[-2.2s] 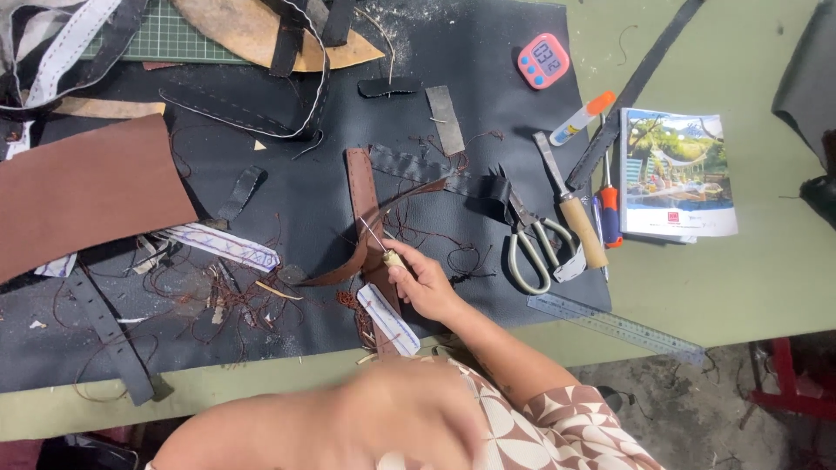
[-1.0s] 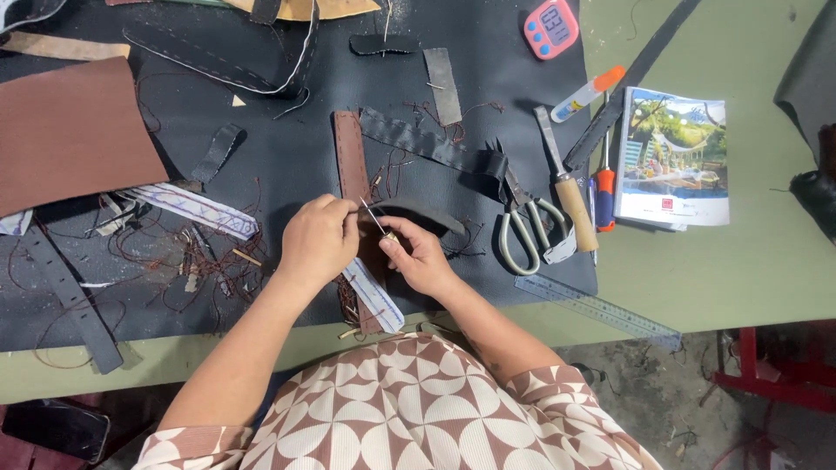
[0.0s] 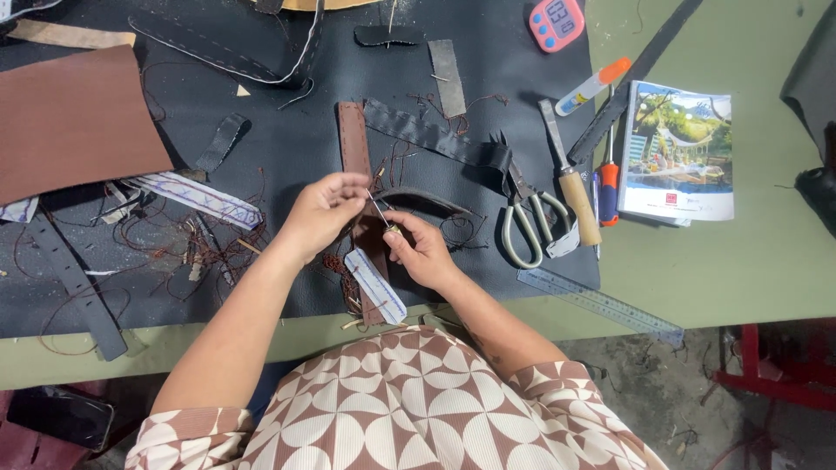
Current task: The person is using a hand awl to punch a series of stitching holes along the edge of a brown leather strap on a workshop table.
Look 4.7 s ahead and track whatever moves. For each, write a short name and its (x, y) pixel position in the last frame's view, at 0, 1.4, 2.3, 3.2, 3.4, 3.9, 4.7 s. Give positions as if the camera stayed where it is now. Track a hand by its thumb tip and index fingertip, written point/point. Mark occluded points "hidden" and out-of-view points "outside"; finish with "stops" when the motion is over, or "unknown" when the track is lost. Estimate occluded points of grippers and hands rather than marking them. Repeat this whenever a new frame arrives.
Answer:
brown stitching thread: (366, 195) (333, 163) (364, 188) (367, 192) (365, 198) (375, 192) (370, 190)
left hand: (361, 203)/(368, 180) (321, 153)/(323, 156) (361, 184)/(363, 183) (370, 218)/(360, 193) (362, 209)/(357, 195) (376, 207)/(373, 190) (373, 207)/(373, 203)

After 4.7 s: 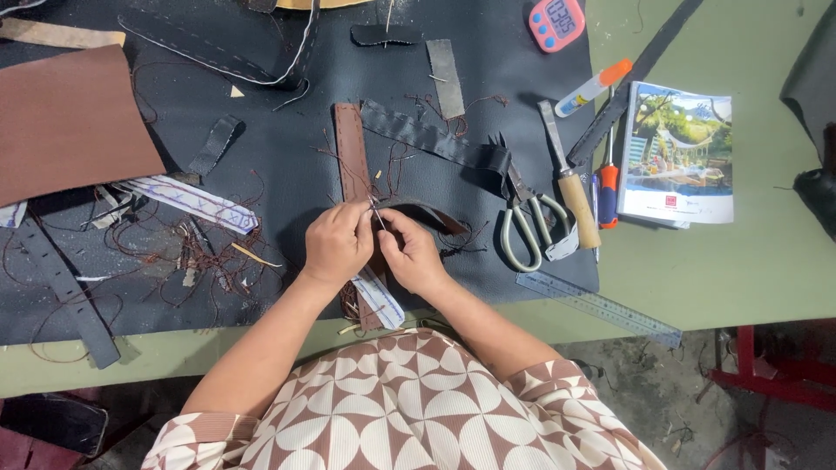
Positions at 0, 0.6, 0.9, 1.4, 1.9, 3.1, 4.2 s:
right hand: (381, 228)/(375, 209) (377, 233)/(371, 206) (378, 235)/(372, 207) (380, 234)/(375, 205) (384, 237)/(380, 210) (378, 243)/(375, 216) (394, 245)/(389, 219)

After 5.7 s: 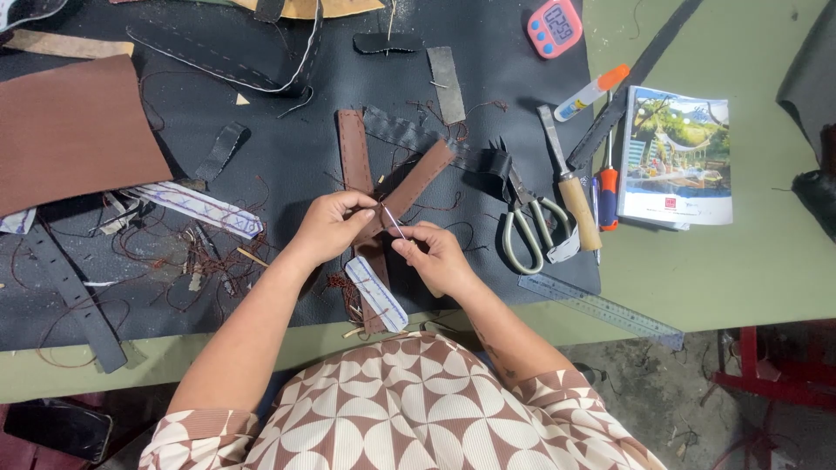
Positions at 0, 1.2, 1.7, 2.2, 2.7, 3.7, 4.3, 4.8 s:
hand awl: (404, 238) (402, 237) (401, 238) (403, 238) (403, 238) (404, 232) (433, 230) (476, 206)
brown stitching thread: hidden hidden hidden hidden hidden hidden (403, 225) (429, 214)
right hand: (394, 241)/(390, 229) (393, 244)/(393, 229) (394, 247)/(393, 232) (397, 244)/(397, 232) (397, 243)/(395, 234) (395, 239)/(393, 228) (420, 214)/(413, 217) (470, 189)/(456, 182)

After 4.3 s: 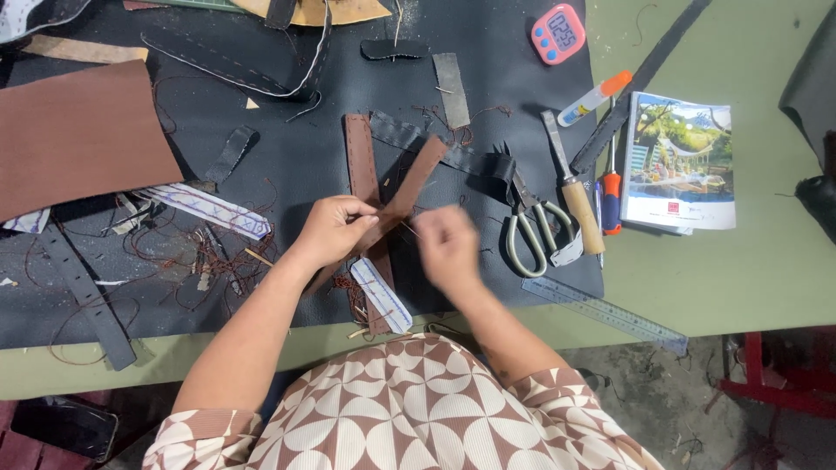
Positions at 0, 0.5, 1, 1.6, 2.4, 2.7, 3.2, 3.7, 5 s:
hand awl: (438, 232) (479, 208) (405, 219) (408, 222) (455, 208) (409, 230) (429, 223) (459, 219) (560, 195)
brown leather strap: (379, 226) (379, 224) (380, 230) (389, 240) (377, 230) stops
brown stitching thread: (408, 227) (433, 216) (384, 214) (391, 227) (406, 204) (386, 217) (395, 216) (441, 195) (479, 200)
left hand: (372, 217)/(379, 211) (374, 216)/(379, 205) (376, 216)/(386, 219) (381, 232)/(389, 231) (367, 224)/(379, 223) (370, 231)/(378, 225) (368, 229)/(377, 227) (377, 229)/(387, 216) (378, 229)/(385, 226)
right hand: (425, 216)/(417, 219) (474, 192)/(460, 185) (384, 222)/(392, 216) (389, 229)/(397, 229) (429, 211)/(434, 206) (395, 231)/(394, 224) (411, 222)/(409, 221) (437, 218)/(439, 218) (531, 185)/(529, 184)

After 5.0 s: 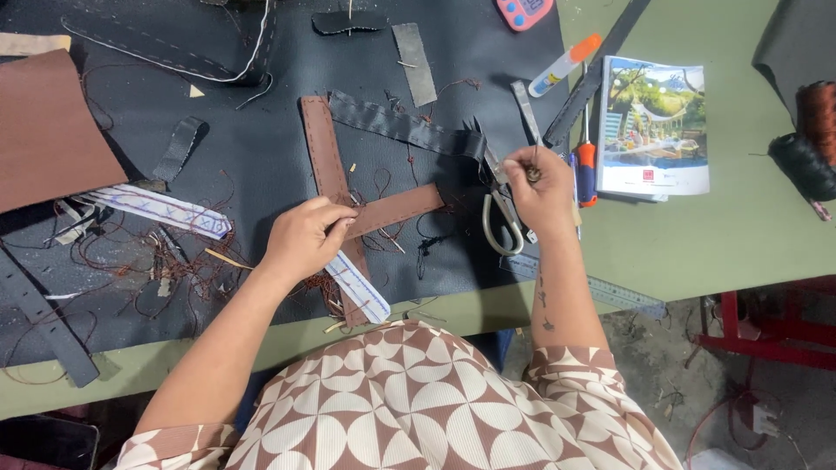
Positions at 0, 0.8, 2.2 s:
hand awl: (533, 172) (387, 207) (413, 195)
brown leather strap: (353, 222) (342, 224) (318, 202)
brown stitching thread: (451, 183) (357, 201) (336, 243)
left hand: (347, 220)/(355, 216) (329, 203)/(334, 205) (312, 267)/(317, 266)
right hand: (503, 163)/(501, 162) (375, 223)/(376, 204) (398, 203)/(403, 202)

